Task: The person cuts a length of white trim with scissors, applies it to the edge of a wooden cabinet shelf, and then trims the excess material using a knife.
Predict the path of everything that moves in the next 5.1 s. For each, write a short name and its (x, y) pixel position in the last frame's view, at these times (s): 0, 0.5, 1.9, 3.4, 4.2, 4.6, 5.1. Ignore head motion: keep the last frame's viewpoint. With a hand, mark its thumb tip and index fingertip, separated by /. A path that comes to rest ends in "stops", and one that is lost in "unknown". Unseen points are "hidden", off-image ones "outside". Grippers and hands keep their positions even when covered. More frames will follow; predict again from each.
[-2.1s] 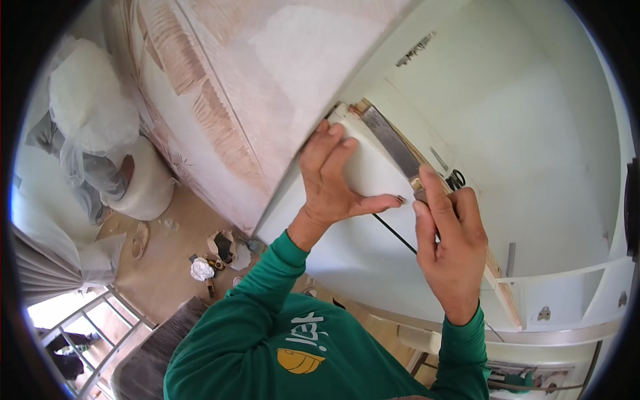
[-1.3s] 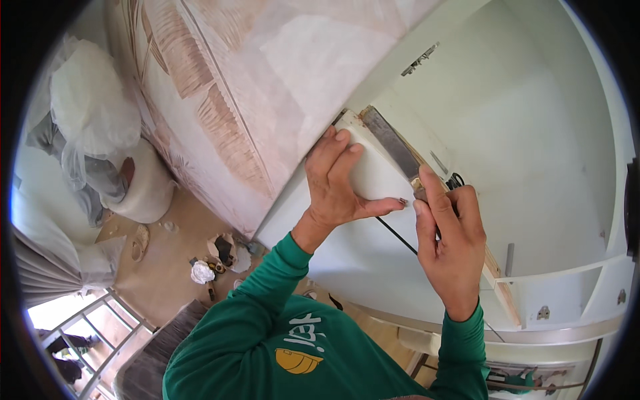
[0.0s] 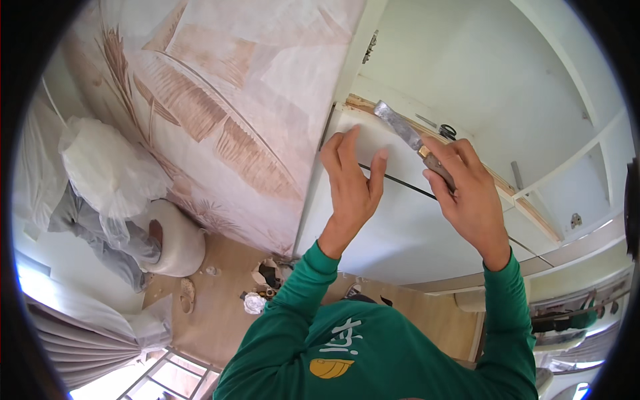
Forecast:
wooden-handled knife: (418, 146) (411, 138) (387, 127) (387, 126) (388, 131) (384, 131) (378, 126)
left hand: (383, 154)/(360, 132) (412, 136)/(419, 156) (387, 130)/(409, 143) (381, 130)/(400, 142) (369, 124)/(387, 140) (371, 124)/(386, 138) (364, 121)/(380, 137)
right hand: (430, 172)/(427, 141) (433, 170)/(422, 136) (423, 172)/(405, 135) (422, 174)/(406, 134) (418, 174)/(403, 135) (421, 178)/(407, 138) (416, 172)/(401, 134)

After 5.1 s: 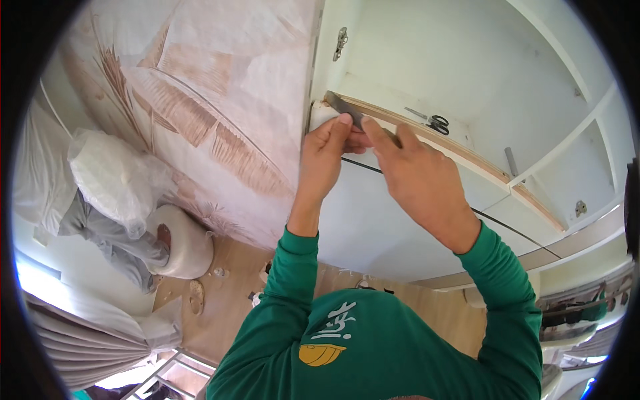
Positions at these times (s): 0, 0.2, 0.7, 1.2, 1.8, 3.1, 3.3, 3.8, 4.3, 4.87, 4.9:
wooden-handled knife: (359, 120) (364, 123) (363, 123) (360, 120) (353, 117) (473, 107) (473, 110) (457, 106) (402, 52) (352, 39) (353, 41)
left hand: (345, 116)/(364, 131) (346, 114)/(363, 132) (343, 112)/(360, 131) (343, 112)/(359, 128) (338, 111)/(353, 129) (293, 164)/(275, 172) (338, 130)/(295, 111) (355, 141)/(332, 127) (385, 78)/(369, 50) (354, 46)/(340, 33) (354, 46)/(340, 33)
right hand: (399, 162)/(380, 125) (400, 163)/(383, 126) (394, 162)/(378, 124) (390, 160)/(378, 124) (388, 159)/(379, 122) (473, 138)/(479, 104) (472, 141)/(478, 106) (459, 136)/(463, 115) (445, 33)/outside outside outside

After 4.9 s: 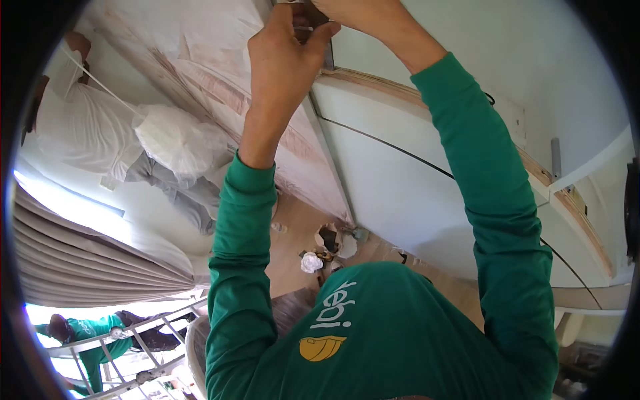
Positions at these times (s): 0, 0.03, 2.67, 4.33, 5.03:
wooden-handled knife: (317, 15) (319, 16) hidden (307, 44) (310, 55)
left hand: (328, 19)/(314, 10) (329, 20)/(314, 11) (310, 52)/(241, 2) (317, 50)/(248, 5) (320, 57)/(248, 4)

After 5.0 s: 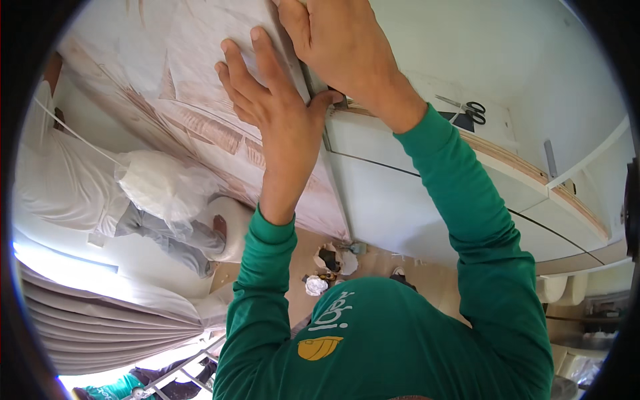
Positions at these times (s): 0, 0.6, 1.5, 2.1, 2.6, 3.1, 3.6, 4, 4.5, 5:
wooden-handled knife: (338, 98) (333, 76) (328, 91) (336, 83) (337, 87) (418, 70) (483, 134) (499, 135) (491, 145) (430, 204)
left hand: (328, 93)/(257, 35) (340, 98)/(254, 35) (322, 84)/(249, 39) (331, 98)/(258, 36) (327, 101)/(250, 46) (339, 122)/(328, 111) (344, 137)/(335, 128) (341, 140)/(322, 119) (406, 196)/(388, 148) (408, 205)/(435, 172)
right hand: outside outside outside (299, 1)/outside outside/(299, 2) outside (537, 104)/(522, 99) (522, 120)/(504, 115) (551, 143)/(526, 115) (447, 228)/(465, 196)

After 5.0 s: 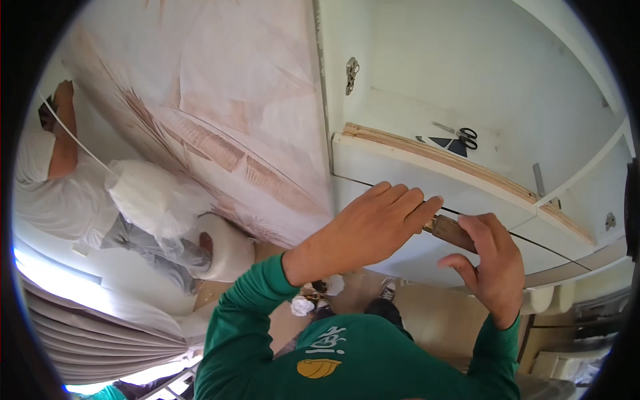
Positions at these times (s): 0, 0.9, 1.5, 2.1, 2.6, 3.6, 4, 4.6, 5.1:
wooden-handled knife: (432, 224) (405, 162) (402, 157) (407, 157) (408, 155) (405, 159) (404, 158) (401, 156) (412, 162)
left hand: (411, 224)/(438, 194) (363, 146)/(371, 158) (359, 147)/(371, 158) (357, 148)/(369, 158) (358, 149)/(370, 159) (367, 155)/(357, 167) stops
right hand: (447, 246)/(465, 216) (428, 184)/(422, 152) (427, 179)/(420, 148) (428, 174)/(420, 145) (427, 170)/(419, 143) (428, 176)/(422, 149) (422, 171)/(416, 146) (423, 173)/(417, 146) (429, 177)/(424, 149)

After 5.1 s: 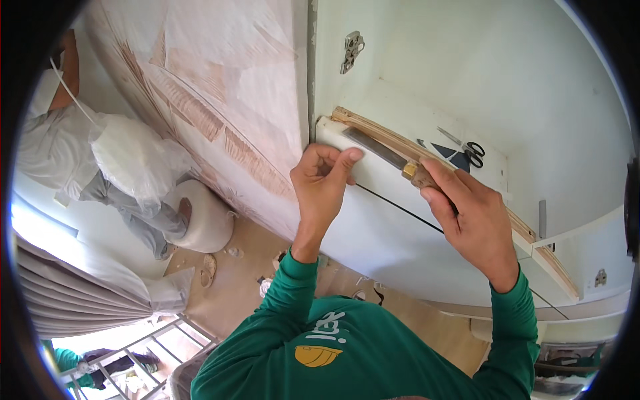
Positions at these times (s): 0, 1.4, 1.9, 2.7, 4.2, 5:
wooden-handled knife: (405, 168) (498, 133) (497, 135) (421, 120) (409, 149) (412, 152)
left hand: (355, 150)/(343, 161) (328, 129)/(330, 113) (321, 123)/(324, 121) (375, 119)/(393, 97) (409, 175)/(374, 137) (417, 171)/(394, 137)
right hand: (422, 189)/(422, 156) (499, 163)/(505, 138) (495, 169)/(506, 146) (468, 152)/(468, 110) (428, 172)/(408, 132) (428, 182)/(412, 139)

